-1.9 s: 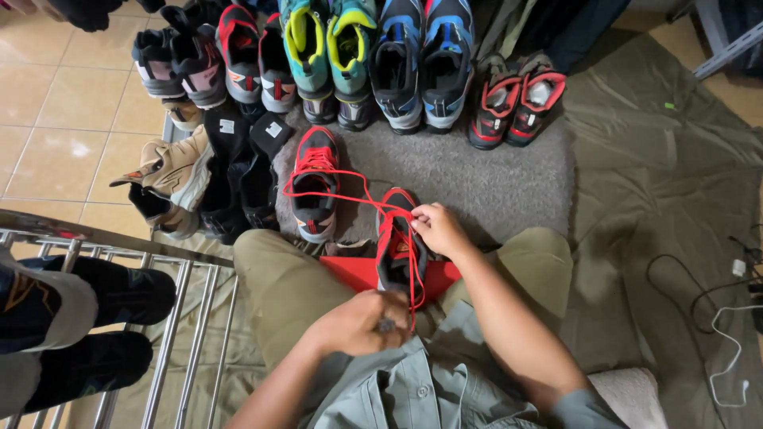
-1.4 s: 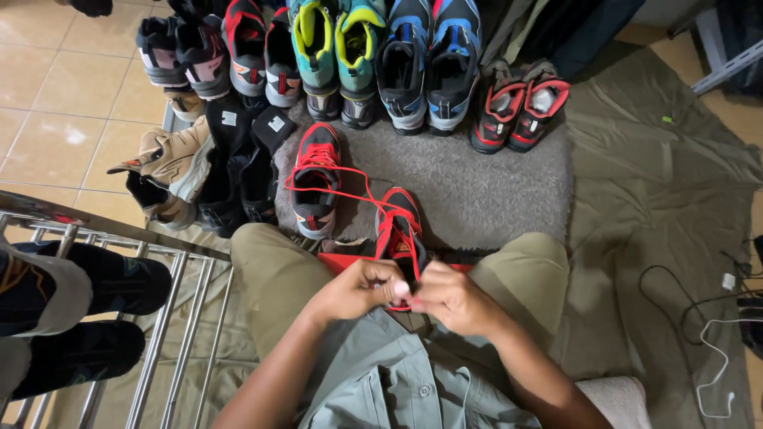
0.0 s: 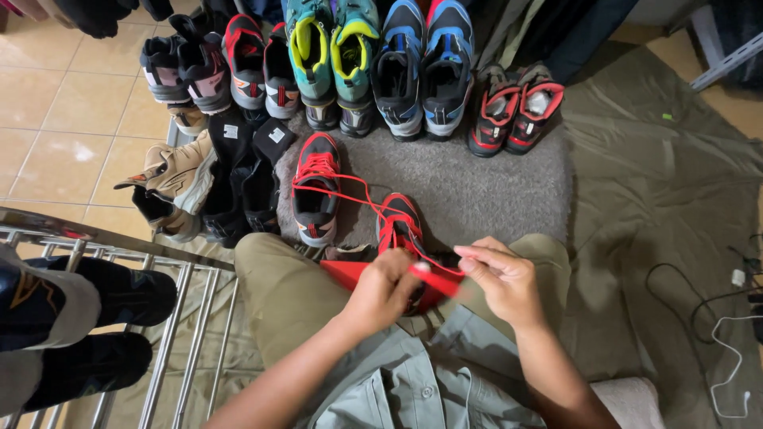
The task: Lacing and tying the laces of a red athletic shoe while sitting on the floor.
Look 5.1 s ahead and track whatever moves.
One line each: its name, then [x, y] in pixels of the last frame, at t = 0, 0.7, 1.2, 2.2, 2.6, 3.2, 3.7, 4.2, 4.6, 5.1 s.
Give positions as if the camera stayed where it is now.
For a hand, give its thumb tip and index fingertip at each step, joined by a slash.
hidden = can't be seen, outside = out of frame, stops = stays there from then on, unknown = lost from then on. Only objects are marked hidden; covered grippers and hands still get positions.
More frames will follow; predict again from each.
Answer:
red shoelace: [411, 247] [401, 239] [404, 249] [404, 243] [404, 244] [393, 265] [396, 267] [383, 259] [392, 298] [413, 287]
left hand: [422, 274]/[414, 287] [430, 295]/[415, 293] [405, 266]/[403, 246] [412, 273]/[413, 278] [410, 273]/[411, 271] [404, 307]/[424, 289] [408, 289]/[415, 313] [390, 260]/[391, 260] [403, 275]/[395, 257] [392, 258]/[382, 225]
right hand: [459, 263]/[456, 252] [412, 271]/[409, 266] [412, 267]/[412, 259] [408, 281]/[420, 293] [402, 283]/[409, 291] [404, 327]/[385, 323] [409, 284]/[393, 282] [392, 309]/[400, 332] [388, 346]/[395, 362] [438, 346]/[435, 346]

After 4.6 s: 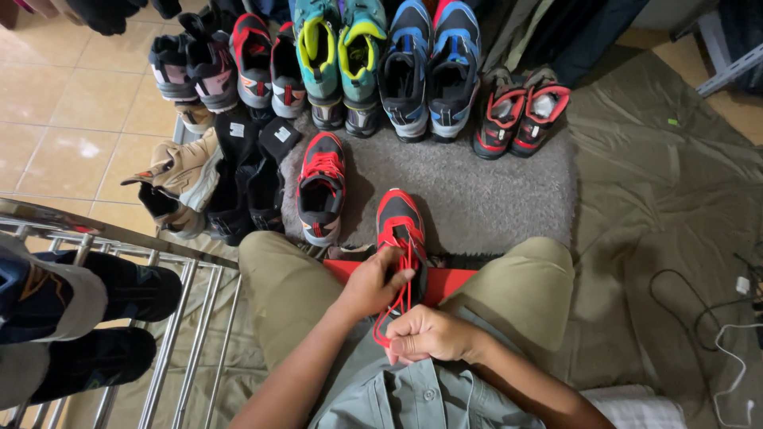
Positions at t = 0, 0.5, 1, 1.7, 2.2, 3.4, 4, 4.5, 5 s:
red and grey athletic shoe: [402, 244] [402, 244] [402, 244] [402, 244] [404, 261] [414, 257] [416, 257] [413, 258] [417, 252]
red shoelace: [397, 298] [418, 287] [432, 295] [438, 234] [416, 235] [415, 233] [409, 231] stops
left hand: [408, 276]/[399, 258] [397, 258]/[388, 226] [393, 247]/[400, 232] [234, 224]/[238, 220] [418, 240]/[413, 237] [416, 244]/[414, 232] [419, 240]/[416, 229] [411, 232]/[412, 229] [403, 233]/[398, 234]
right hand: [392, 346]/[399, 361] [442, 347]/[440, 347] [481, 366]/[476, 362] [697, 221]/[687, 220] [454, 208]/[450, 230] [427, 231]/[425, 227] [422, 228]/[426, 230] [418, 228]/[421, 231] [423, 234]/[424, 230]

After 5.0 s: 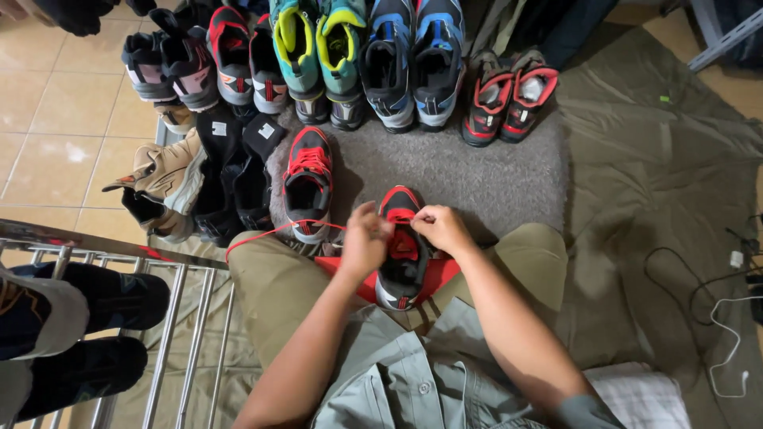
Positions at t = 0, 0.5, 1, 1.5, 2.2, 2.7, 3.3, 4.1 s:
red shoelace: [399, 220] [358, 236] [392, 223] [405, 217] [400, 230] [399, 232] [395, 224] [399, 215]
left hand: [392, 227]/[387, 229] [215, 260]/[217, 267] [373, 233]/[370, 217] [399, 226]/[397, 227] [417, 291]/[412, 291] [434, 332]/[426, 325] [407, 269]/[401, 255] [405, 234]/[404, 233]
right hand: [414, 227]/[415, 222] [412, 225]/[414, 231] [423, 221]/[422, 222] [422, 216]/[418, 212] [424, 211]/[426, 212] [406, 228]/[416, 214] [411, 217]/[410, 218] [412, 216]/[416, 218]

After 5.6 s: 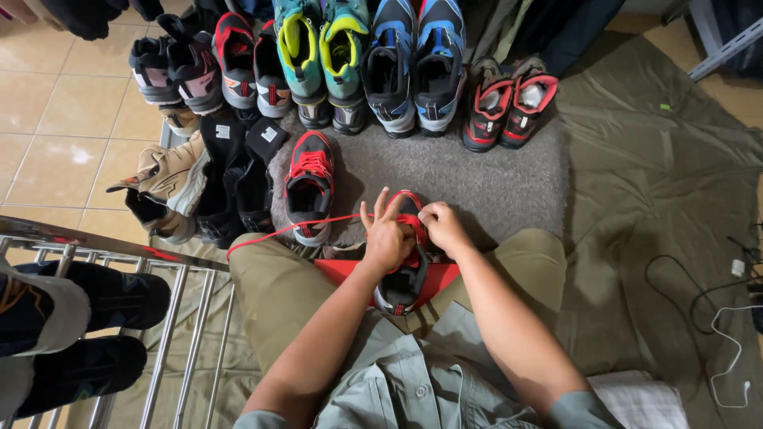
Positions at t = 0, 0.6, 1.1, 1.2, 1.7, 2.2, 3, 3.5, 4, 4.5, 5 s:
red and grey athletic shoe: [404, 256] [406, 247] [403, 255] [404, 254] [401, 241] [403, 244] [401, 251] [401, 257] [401, 252] [396, 248] [382, 236]
red shoelace: [405, 222] [398, 233] [391, 226] [393, 223] [404, 194] [539, 242] [416, 239] [407, 245] [407, 229] [397, 227] [412, 230]
left hand: [410, 243]/[414, 237] [404, 314]/[387, 317] [407, 263]/[389, 247] [399, 247]/[387, 244] [385, 242]/[384, 227] [389, 235]/[388, 230] [393, 242]/[402, 235] [394, 241]/[402, 236] [390, 253]/[396, 226] [383, 238]/[392, 225] [362, 238]/[367, 208]
right hand: [420, 216]/[420, 216] [419, 224]/[416, 214] [407, 223]/[399, 221] [404, 225]/[401, 222] [455, 202]/[456, 194] [741, 262]/outside [425, 226]/[420, 222] [414, 224]/[416, 229] [414, 231]/[409, 218] [400, 227]/[402, 227] [480, 245]/[481, 240]

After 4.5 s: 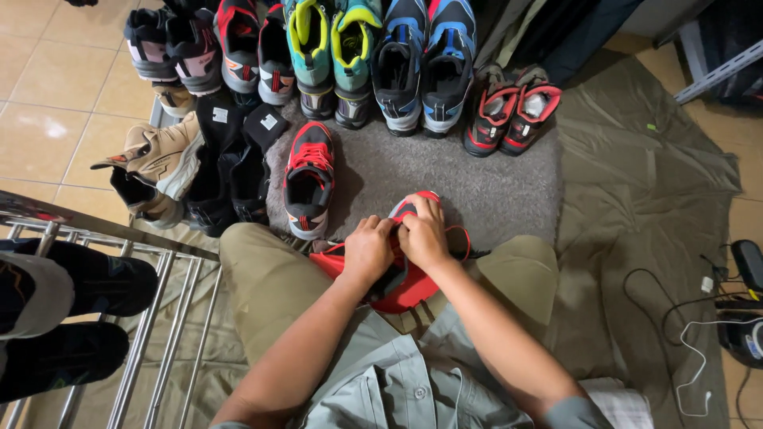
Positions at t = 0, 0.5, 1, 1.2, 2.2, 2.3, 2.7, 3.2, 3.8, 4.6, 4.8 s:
red and grey athletic shoe: [397, 248] [382, 235] [384, 243] [387, 242] [391, 253] stops
red shoelace: [399, 226] [417, 231] [496, 257] [486, 256] [398, 235] [398, 234] [397, 223] [387, 214] [404, 233] [401, 225] [401, 224]
left hand: [385, 236]/[394, 224] [362, 235]/[369, 205] [372, 234]/[372, 215] [371, 239]/[373, 222] [395, 214]/[394, 219] [386, 215]/[387, 221] [401, 234]/[390, 219] [329, 198]/[338, 181] [404, 247]/[398, 227] [416, 248]/[405, 228] [416, 248]/[405, 228]
right hand: [402, 227]/[404, 226] [485, 250]/[487, 245] [681, 306]/[681, 302] [629, 255]/[630, 262] [412, 231]/[415, 228] [414, 233]/[414, 228] [411, 229]/[410, 226] [420, 228]/[420, 228] [419, 235]/[420, 227] [415, 223]/[414, 215] [411, 221]/[415, 221]

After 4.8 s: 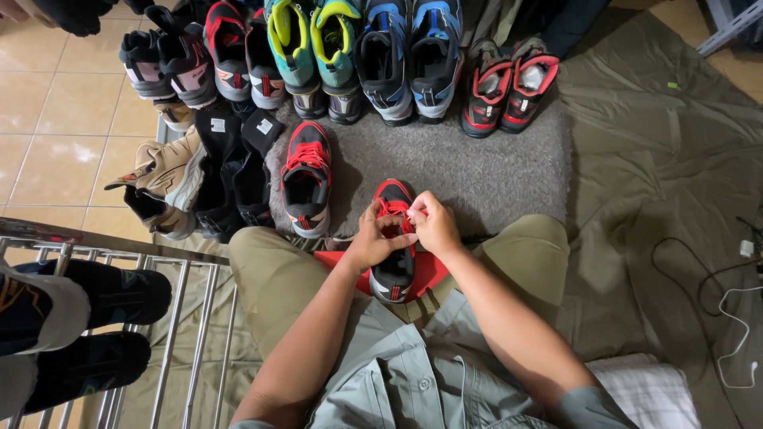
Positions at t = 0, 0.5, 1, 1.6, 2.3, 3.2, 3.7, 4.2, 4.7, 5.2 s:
red shoelace: [398, 217] [399, 213] [397, 212] [397, 210] [400, 212] [375, 238] [399, 215] [398, 218] [405, 225] [408, 228]
left hand: [414, 240]/[404, 220] [399, 228]/[404, 221] [400, 229]/[399, 227] [400, 229]/[399, 227] [402, 230]/[400, 229] [313, 277]/[322, 285] [393, 230]/[393, 224] [409, 266]/[405, 266] [415, 293]/[409, 296] [410, 335]/[420, 339]
right hand: [408, 213]/[413, 212] [405, 220]/[411, 217] [403, 220]/[408, 213] [406, 221]/[403, 215] [407, 221]/[403, 216] [413, 224]/[411, 221] [416, 217]/[415, 218] [424, 204]/[421, 208] stops

